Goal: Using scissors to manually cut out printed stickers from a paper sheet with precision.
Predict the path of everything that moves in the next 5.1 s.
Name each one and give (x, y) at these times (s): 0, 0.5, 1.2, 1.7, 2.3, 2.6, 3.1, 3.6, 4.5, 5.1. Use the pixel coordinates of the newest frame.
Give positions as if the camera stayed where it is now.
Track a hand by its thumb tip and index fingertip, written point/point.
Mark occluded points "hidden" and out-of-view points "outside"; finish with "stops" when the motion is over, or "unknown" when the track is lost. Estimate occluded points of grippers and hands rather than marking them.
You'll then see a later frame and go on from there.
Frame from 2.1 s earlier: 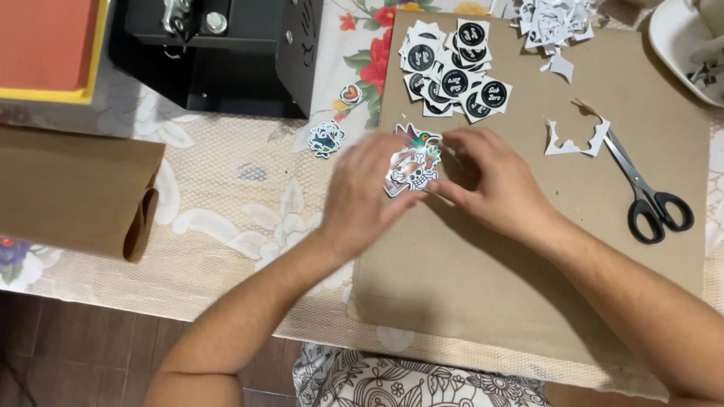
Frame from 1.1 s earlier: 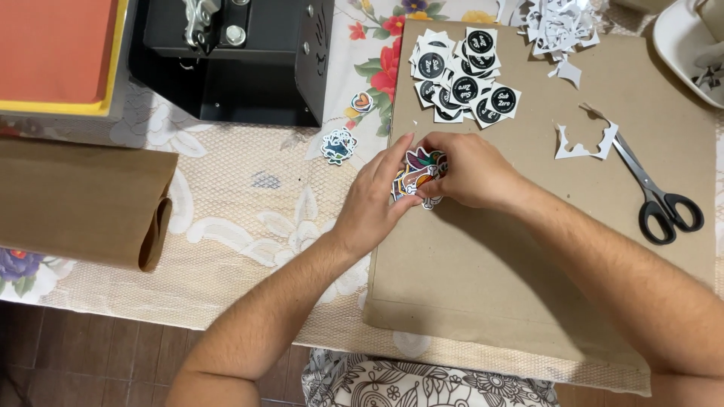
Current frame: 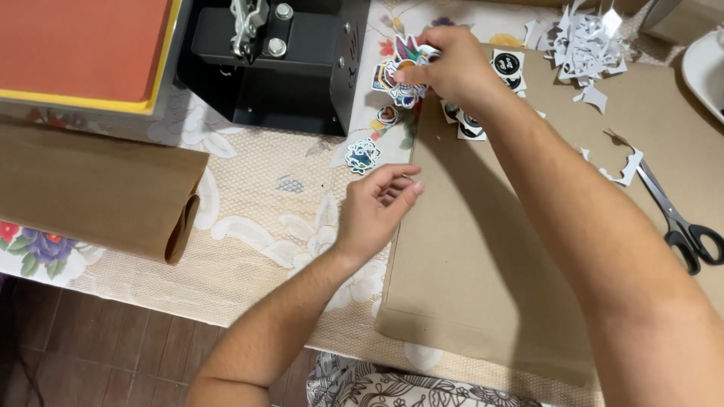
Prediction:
stack of colorful cut-out stickers: (403, 71) (385, 65) stops
jagged white paper offcut: (617, 172) (617, 172) (617, 172) (611, 146) (611, 147) (607, 141) (609, 142) (594, 72) hidden hidden
round black sticker on white backing: hidden hidden hidden hidden hidden hidden hidden hidden (530, 146) (513, 208)
left hand: (420, 188)/(419, 171) (426, 203)/(431, 195) (461, 258)/(463, 210) (461, 243)/(457, 200) (456, 241)/(459, 203) (454, 241)/(459, 204) (453, 243)/(457, 207) (452, 243)/(454, 209) (470, 235)/(471, 186) (523, 193)/(517, 186)
right hand: (394, 79)/(409, 63) (380, 75)/(388, 41) (604, 160)/(625, 115) (626, 156)/(626, 145) (622, 143)/(619, 126) (608, 130)/(620, 119) (639, 102)/(646, 99) unknown

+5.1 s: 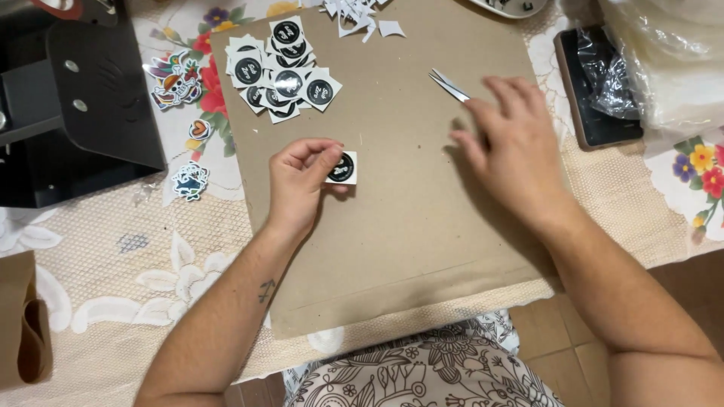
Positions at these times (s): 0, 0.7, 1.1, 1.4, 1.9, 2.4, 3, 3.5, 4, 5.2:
black-handled scissors: (455, 92) (455, 92) (455, 92) (455, 92) (455, 92) (455, 92) (465, 117) (450, 122) (366, 144) (385, 132)
round black sticker on white backing: (342, 167) (341, 150) (341, 153) (341, 154) (340, 155) (339, 156) (341, 158) (350, 164) (357, 159) (355, 162)
clear plastic bag: (650, 66) (657, 68) (648, 62) (649, 58) (650, 59) (675, 54) (585, 58) stops
left hand: (340, 150)/(337, 145) (344, 155)/(337, 135) (341, 156)/(336, 137) (340, 155)/(335, 136) (338, 155)/(335, 136) (337, 156)/(335, 137) (351, 169)/(338, 139) (352, 163)/(355, 153) (350, 157)/(352, 148) (360, 158)/(362, 153)
right hand: (455, 133)/(464, 109) (710, 56)/(688, 80) (609, 112)/(627, 101) (643, 95)/(641, 99) (593, 123)/(632, 95) (675, 88)/(682, 98) (505, 148)/(492, 122) (472, 152)/(472, 116) (358, 169)/(373, 154) (369, 155)/(390, 142)

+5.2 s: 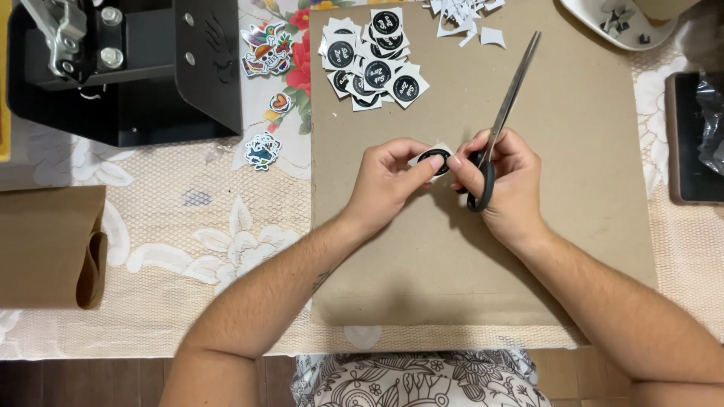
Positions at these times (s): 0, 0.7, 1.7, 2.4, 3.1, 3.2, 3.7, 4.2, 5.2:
black-handled scissors: (493, 138) (480, 188) (481, 189) (481, 191) (479, 197) (480, 196) (476, 202) (481, 201) (481, 198)
round black sticker on white backing: (433, 162) (467, 154) (467, 158) (466, 159) (460, 160) (459, 161) (451, 163) (460, 167) (458, 161)
left hand: (441, 159)/(442, 154) (474, 149)/(471, 160) (474, 156)/(471, 164) (472, 157)/(463, 162) (458, 161)/(452, 162) (459, 161)/(452, 162) (449, 165)/(441, 165) (455, 167)/(449, 168) (457, 160)/(454, 160)
right hand: (450, 158)/(473, 149) (433, 216)/(454, 214) (442, 210)/(459, 215) (441, 214)/(461, 222) (442, 220)/(459, 230) (441, 221)/(459, 231) stops

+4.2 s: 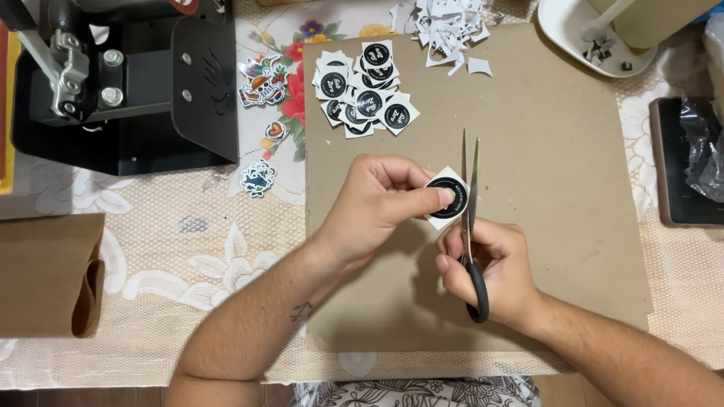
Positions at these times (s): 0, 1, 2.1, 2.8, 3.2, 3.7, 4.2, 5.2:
round black sticker on white backing: (447, 198) (445, 192) (437, 184) (433, 182) (432, 178) (431, 173) (428, 170) (442, 201)
left hand: (442, 198)/(436, 199) (444, 191)/(441, 190) (442, 182)/(441, 183) (437, 177)/(436, 178) (435, 175)/(433, 175) (431, 168)/(430, 164) (432, 166)/(431, 162) (450, 204)/(447, 199)

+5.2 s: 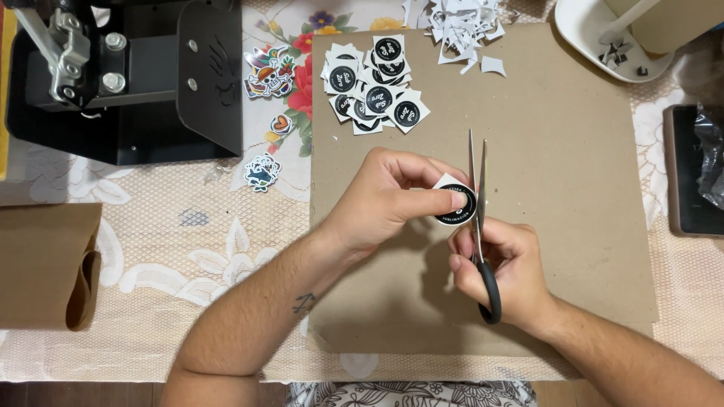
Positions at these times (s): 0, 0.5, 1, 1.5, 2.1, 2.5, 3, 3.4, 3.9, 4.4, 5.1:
black-handled scissors: (478, 232) (476, 235) (473, 238) (470, 241) (486, 225) (486, 227) (485, 228) (483, 227) (501, 195) (497, 190) (481, 218)
round black sticker on white backing: (455, 202) (452, 204) (447, 206) (441, 208) (461, 188) (463, 199) (462, 200) (459, 199) (458, 195) (455, 172) (460, 181)
left hand: (463, 206)/(460, 200) (460, 208)/(458, 203) (457, 212)/(455, 203) (449, 214)/(447, 206) (474, 196)/(470, 189) (478, 205)/(472, 196) (472, 210)/(466, 201) (468, 206)/(462, 197) (468, 204)/(470, 186) (458, 176)/(454, 175) (463, 182)/(459, 183)
right hand: (449, 257)/(467, 263) (447, 259)/(465, 267) (439, 263)/(459, 271) (441, 267)/(460, 275) (447, 252)/(464, 263) (453, 250)/(470, 256) (455, 254)/(472, 258) (454, 255)/(471, 261) (491, 208)/(476, 215) (486, 210)/(477, 149) (441, 250)/(464, 252)

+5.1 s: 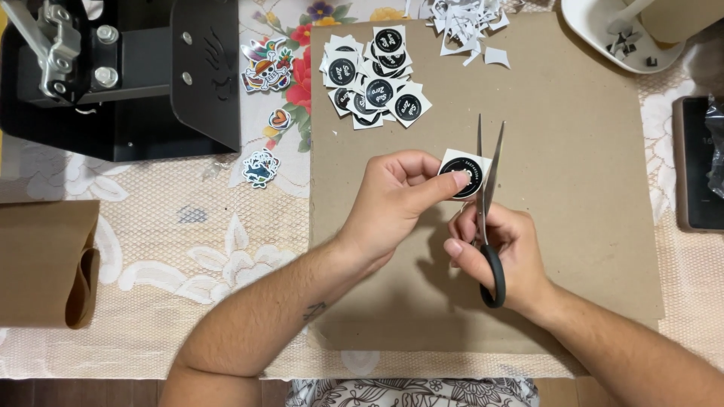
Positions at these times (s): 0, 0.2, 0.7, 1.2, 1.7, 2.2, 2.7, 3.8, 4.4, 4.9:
black-handled scissors: (483, 214) (483, 213) (484, 211) (484, 214) (482, 217) (486, 214) (487, 218) (483, 222) (480, 225) (472, 230)
round black sticker on white backing: (462, 176) (463, 180) (465, 181) (464, 183) (460, 183) (466, 178) (468, 188) (462, 191) (454, 192) (447, 194)
left hand: (465, 177)/(461, 179) (465, 181)/(461, 182) (468, 183)/(464, 184) (467, 184)/(463, 184) (459, 186)/(457, 183) (474, 182)/(472, 177) (474, 189)/(471, 186) (471, 195)/(467, 188) (463, 199)/(461, 188) (453, 206)/(451, 194)
right hand: (442, 247)/(465, 249) (443, 242)/(467, 245) (442, 240)/(466, 245) (444, 242)/(463, 250) (443, 246)/(461, 254) (446, 243)/(463, 252) (449, 244)/(470, 249) (451, 249)/(469, 258) (445, 253)/(463, 263) (444, 259)/(461, 267)

